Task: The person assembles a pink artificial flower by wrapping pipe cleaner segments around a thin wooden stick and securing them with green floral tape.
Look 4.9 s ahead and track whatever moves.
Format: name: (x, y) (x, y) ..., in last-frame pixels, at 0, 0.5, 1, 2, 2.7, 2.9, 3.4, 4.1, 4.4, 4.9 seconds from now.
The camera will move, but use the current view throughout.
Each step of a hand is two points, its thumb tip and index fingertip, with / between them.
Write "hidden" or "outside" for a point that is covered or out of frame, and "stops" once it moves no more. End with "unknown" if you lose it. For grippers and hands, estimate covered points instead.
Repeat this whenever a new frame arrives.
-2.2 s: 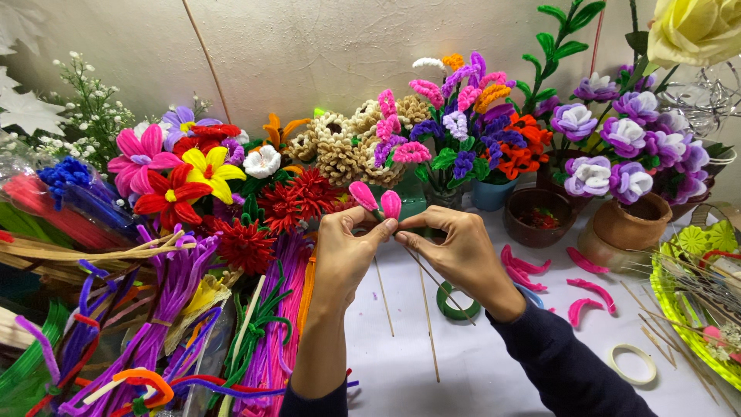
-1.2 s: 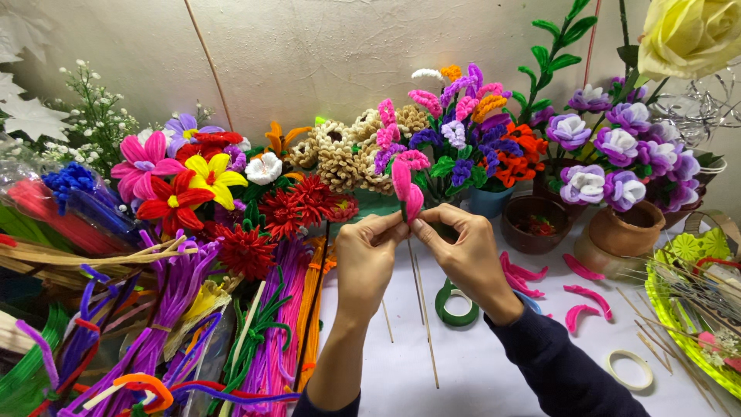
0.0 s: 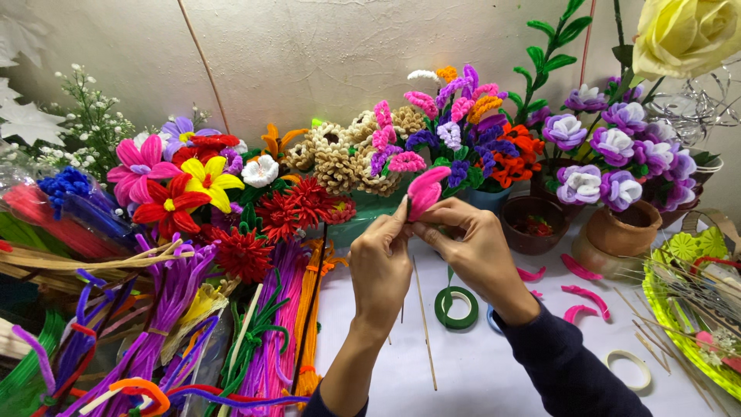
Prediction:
left hand: (406, 230)/(409, 197) (416, 224)/(418, 210) (423, 223)/(423, 205) (423, 227)/(422, 215) (427, 225)/(423, 215) (422, 223)/(420, 214) (417, 223)/(422, 225) (423, 221)/(429, 221) stops
right hand: (408, 227)/(405, 218) (416, 219)/(419, 212) (419, 213)/(422, 209) (424, 202)/(423, 211) (431, 208)/(430, 211) (414, 216)/(415, 207) (419, 220)/(418, 215) (418, 216)/(422, 218) (412, 221)/(415, 221) (416, 217)/(416, 209)

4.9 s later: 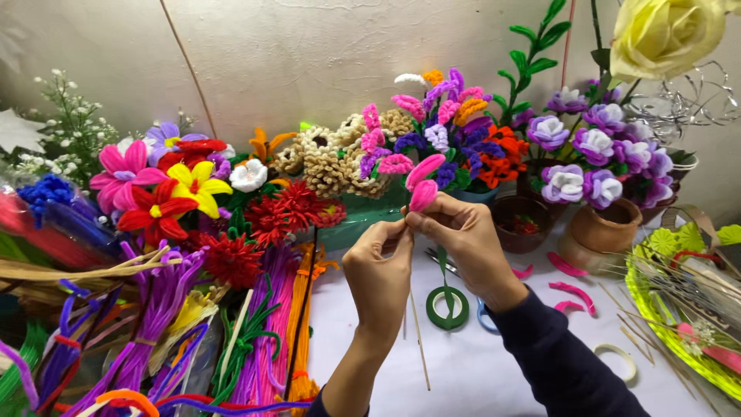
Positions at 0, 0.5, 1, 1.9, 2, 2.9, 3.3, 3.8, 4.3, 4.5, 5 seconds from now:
thin stick stem with pink petals: (412, 206) (405, 212) (407, 212) (410, 212) (409, 213) (417, 216) (412, 212) (403, 208) (424, 218) (429, 222) (430, 226)
left hand: (411, 228)/(412, 226) (412, 224)/(412, 221) (409, 224)/(408, 223) (411, 231)/(410, 217) (410, 232)/(410, 222) (423, 234)/(430, 240) (407, 232)/(415, 233) (395, 239)/(395, 222) (420, 244)/(421, 251) (422, 245)/(426, 258) (429, 246)/(432, 269)
right hand: (405, 220)/(405, 212) (403, 221)/(401, 214) (409, 227)/(413, 218) (420, 213)/(417, 212) (417, 215)/(414, 215) (412, 224)/(409, 229) (407, 214)/(405, 218) (405, 224)/(400, 222) (424, 232)/(416, 225) (429, 234)/(422, 227) (432, 236)/(425, 233)

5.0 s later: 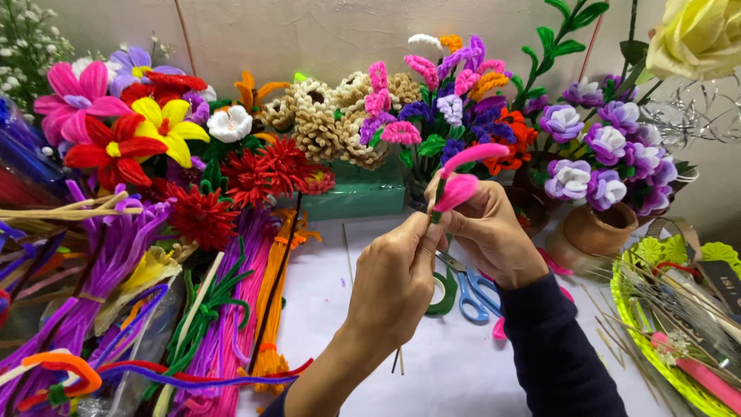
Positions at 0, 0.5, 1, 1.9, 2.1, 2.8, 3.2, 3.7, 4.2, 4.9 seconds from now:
thin stick stem with pink petals: (440, 206) (438, 202) (430, 206) (433, 202) (434, 200) (427, 189) (432, 188) (420, 194) (411, 197) (402, 193)
left hand: (436, 229)/(435, 254) (436, 221)/(436, 232) (432, 221)/(434, 234) (429, 222)/(437, 236) (433, 221)/(438, 231) (423, 210)/(431, 230) (423, 218)/(430, 220) (420, 207)/(416, 201) (417, 206)/(411, 194) (400, 202)/(396, 202)
right hand: (442, 218)/(432, 214) (441, 211)/(431, 209) (423, 212)/(423, 223) (434, 216)/(437, 219) (439, 211)/(436, 211) (431, 204)/(424, 204) (426, 204)/(426, 209) (411, 204)/(412, 207) (411, 206)/(411, 205) (414, 207)/(406, 205)

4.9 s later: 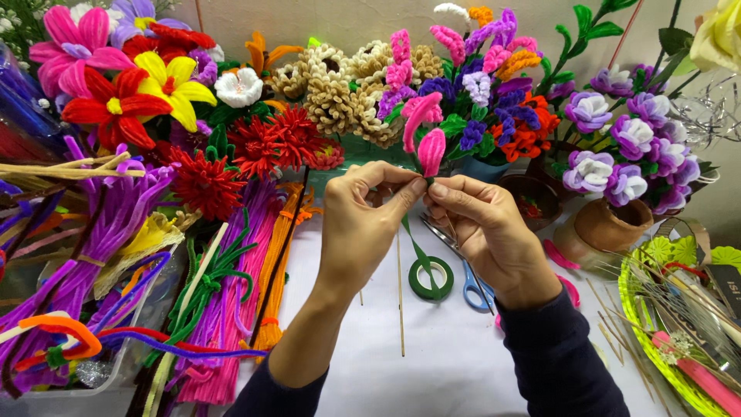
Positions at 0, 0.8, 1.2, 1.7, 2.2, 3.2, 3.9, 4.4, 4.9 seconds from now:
thin stick stem with pink petals: (425, 173) (410, 170) (406, 172) (412, 172) (408, 167) (432, 167) (432, 172) stops
left hand: (424, 182)/(420, 182) (424, 177)/(413, 175) (414, 181)/(411, 171) (420, 182)/(418, 179) (423, 175)/(414, 163) (439, 189)/(437, 190) (421, 189)/(418, 198) (433, 190)/(428, 198) (437, 197)/(427, 198)
right hand: (436, 188)/(425, 186) (413, 183)/(418, 178) (423, 184)/(412, 192) (427, 187)/(422, 206) (418, 181)/(413, 185) (431, 174)/(434, 172) (421, 185)/(430, 177) (425, 182)/(428, 171) (424, 180)/(430, 185)

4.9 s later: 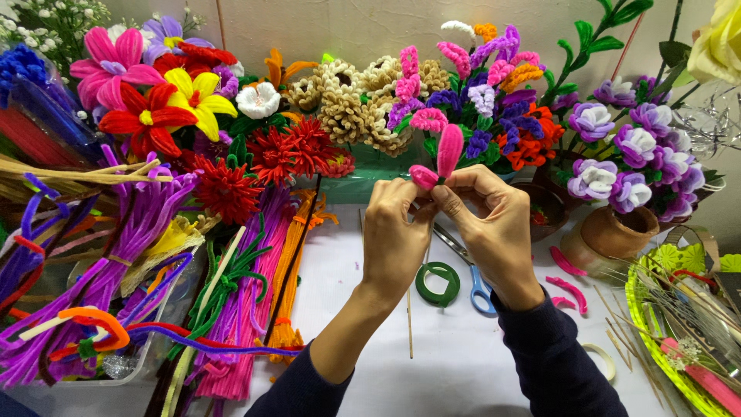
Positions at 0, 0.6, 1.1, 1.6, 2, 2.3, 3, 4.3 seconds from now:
thin stick stem with pink petals: (439, 182) (443, 189) (440, 187) (448, 191) (445, 190) (447, 194) (434, 187) (421, 184)
pink pipe cleaner petal: (511, 323) (511, 323) (504, 321) (476, 188) (467, 178) (469, 180) (454, 178) (441, 168)
left hand: (443, 202)/(434, 202) (447, 205)/(444, 203) (449, 206)/(436, 206) (462, 210)/(445, 211) (455, 204)/(443, 208) (459, 205)/(443, 210) (445, 201)/(434, 199) (440, 190)/(426, 182)
right hand: (431, 185)/(436, 190) (581, 251)/(576, 238) (519, 330)/(511, 325) (473, 195)/(473, 193) (465, 185)/(460, 189) (471, 189)/(468, 187) (460, 188)/(457, 176) (433, 208)/(443, 179)

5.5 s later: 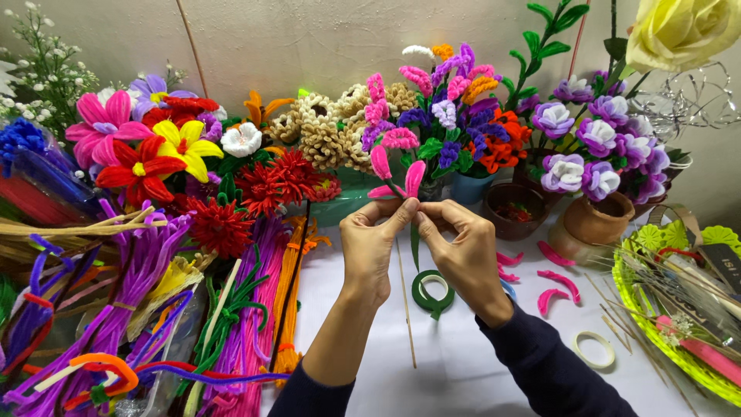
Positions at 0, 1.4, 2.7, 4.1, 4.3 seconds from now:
pink pipe cleaner petal: (415, 178) (381, 185) (408, 180) (420, 194) (420, 183)
left hand: (421, 200)/(413, 196) (407, 199)/(405, 190) (408, 208)/(398, 197) (406, 219)/(406, 211) (405, 209)/(406, 201)
right hand: (412, 211)/(408, 213) (409, 219)/(411, 215) (400, 215)/(401, 212) (409, 232)/(399, 234) (408, 219)/(402, 224)

